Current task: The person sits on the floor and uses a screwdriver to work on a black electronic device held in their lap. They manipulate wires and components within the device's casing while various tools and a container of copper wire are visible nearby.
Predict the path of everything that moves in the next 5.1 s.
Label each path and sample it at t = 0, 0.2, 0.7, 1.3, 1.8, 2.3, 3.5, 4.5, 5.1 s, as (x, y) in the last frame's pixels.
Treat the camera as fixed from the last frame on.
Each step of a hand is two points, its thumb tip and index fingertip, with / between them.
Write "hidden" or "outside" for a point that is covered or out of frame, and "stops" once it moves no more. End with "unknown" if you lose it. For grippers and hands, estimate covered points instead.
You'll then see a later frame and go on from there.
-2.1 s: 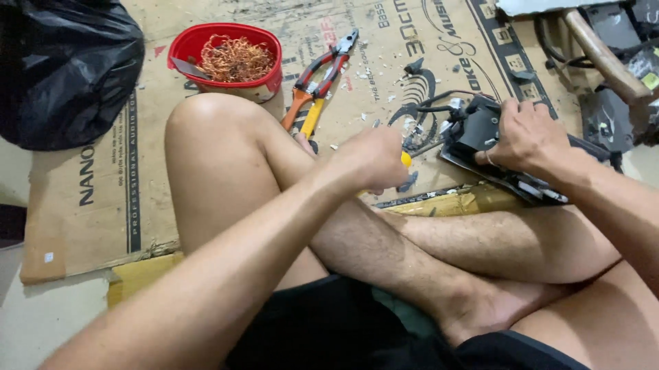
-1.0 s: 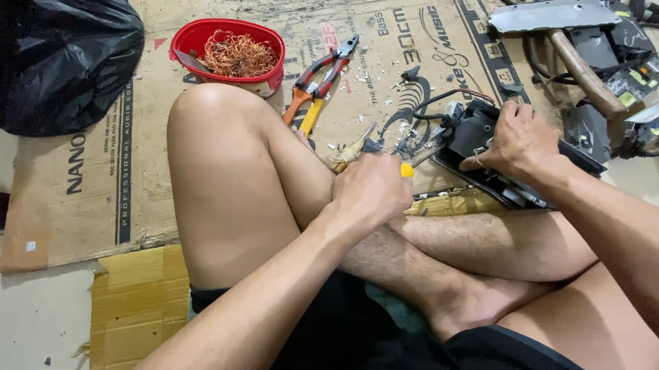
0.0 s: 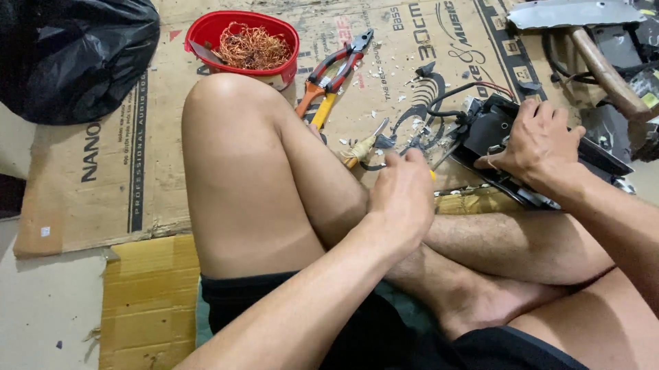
yellow and red handled screwdriver: (431, 173) (436, 156) (428, 153) (434, 162) (439, 169) (438, 170) (424, 145) (448, 189) (434, 167)
black electronic device with wires: (533, 153) (530, 155) (532, 155) (532, 155) (533, 154) (539, 154) (529, 157) (534, 162) (510, 164)
left hand: (411, 187)/(405, 169) (417, 174)/(409, 183) (422, 163)/(417, 153) (432, 152)/(429, 149) (433, 168)/(438, 183) (434, 164)/(442, 181) (426, 168)/(409, 171) (438, 189)/(449, 201) (418, 188)/(413, 186)
right hand: (478, 162)/(538, 105) (476, 161)/(537, 103) (475, 161)/(534, 108) (478, 162)/(531, 110) (481, 160)/(533, 107) (482, 160)/(540, 104) (475, 163)/(530, 116) (482, 161)/(533, 118) (481, 164)/(515, 135)

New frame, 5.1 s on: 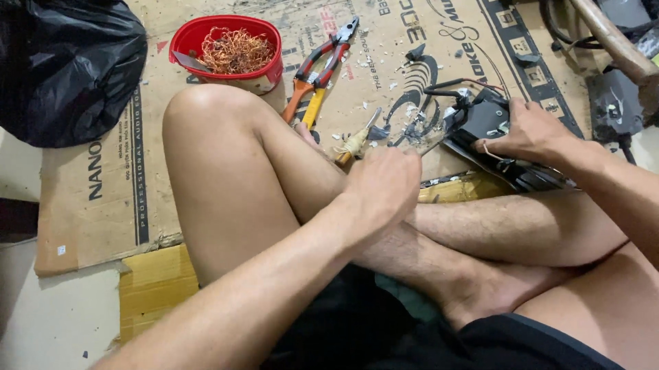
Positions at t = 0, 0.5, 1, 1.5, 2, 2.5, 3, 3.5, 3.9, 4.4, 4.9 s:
yellow and red handled screwdriver: (419, 156) (414, 161) (395, 136) (413, 141) (422, 145) (416, 138) (417, 142) (427, 133) (433, 120) (433, 139) (419, 143)
black electronic device with wires: (511, 143) (510, 144) (517, 143) (512, 143) (514, 142) (516, 139) (518, 136) (518, 136) (521, 133) (526, 136) (528, 135)
left hand: (403, 180)/(400, 178) (408, 167)/(397, 174) (385, 144)/(388, 143) (402, 148)/(404, 159) (416, 161)/(409, 167) (406, 149)/(405, 155) (410, 147)/(411, 151) (437, 136)/(427, 147) (428, 135)/(419, 143) (427, 152)/(425, 154) (401, 157)/(417, 143)
right hand: (479, 146)/(516, 112) (481, 142)/(513, 119) (488, 143)/(526, 110) (484, 141)/(521, 111) (482, 139)/(522, 111) (483, 135)/(527, 103) (486, 129)/(530, 98) (488, 126)/(537, 101) (491, 123)/(539, 105) (490, 121)/(537, 111) (479, 131)/(533, 93)

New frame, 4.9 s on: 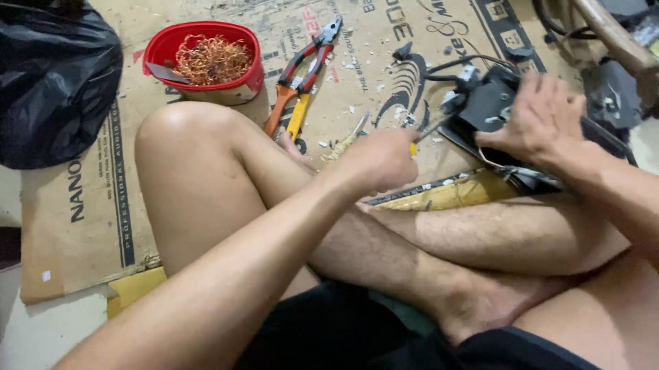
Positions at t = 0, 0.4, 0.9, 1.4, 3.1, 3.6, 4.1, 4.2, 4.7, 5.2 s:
yellow and red handled screwdriver: (413, 148) (406, 160) (403, 163) (418, 161) (419, 161) (420, 144) (422, 143) (418, 141) (423, 168) (422, 165)
black electronic device with wires: (528, 132) (528, 128) (528, 129) (528, 130) (541, 133) (542, 132) (539, 130) (540, 130) (542, 137) (541, 126)
left hand: (394, 164)/(412, 147) (396, 178)/(413, 154) (393, 183)/(407, 160) (418, 185)/(414, 191) (416, 154)/(428, 171) (403, 163)/(395, 170) (405, 158)/(397, 161) (409, 152)/(399, 162) (437, 181)/(420, 188) (419, 160)/(431, 173)
right hand: (477, 128)/(533, 86) (469, 133)/(527, 71) (466, 134)/(522, 67) (468, 136)/(524, 73) (475, 134)/(528, 71) stops

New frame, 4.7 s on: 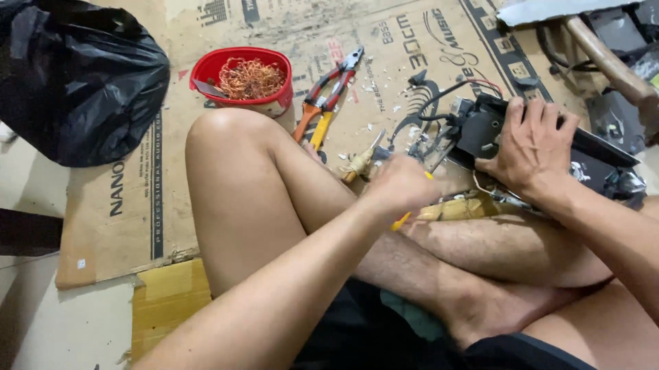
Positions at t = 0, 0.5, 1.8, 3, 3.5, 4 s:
yellow and red handled screwdriver: (427, 176) (427, 173) (414, 177) (401, 148) (405, 165) (403, 154)
black electronic device with wires: (537, 153) (536, 143) (507, 157) (513, 156) (513, 152) (518, 153)
left hand: (440, 187)/(425, 194) (423, 169)/(434, 181) (415, 186)/(399, 197) (394, 154)/(379, 154) (407, 172)/(393, 180) (393, 161)/(385, 171)
right hand: (478, 155)/(523, 97) (474, 151)/(524, 94) (476, 159)/(509, 112) (486, 151)/(523, 120) (485, 148)/(526, 111) (485, 149)/(529, 114)

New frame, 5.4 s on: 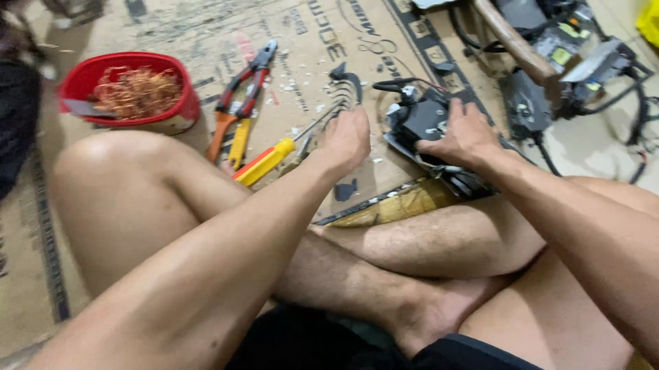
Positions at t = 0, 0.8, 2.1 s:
yellow and red handled screwdriver: (286, 146) (272, 155) (382, 154)
left hand: (360, 134)/(355, 131) (286, 157)/(274, 147) (377, 176)/(367, 178)
right hand: (420, 146)/(455, 108) (426, 146)/(457, 121) (429, 142)/(470, 117)

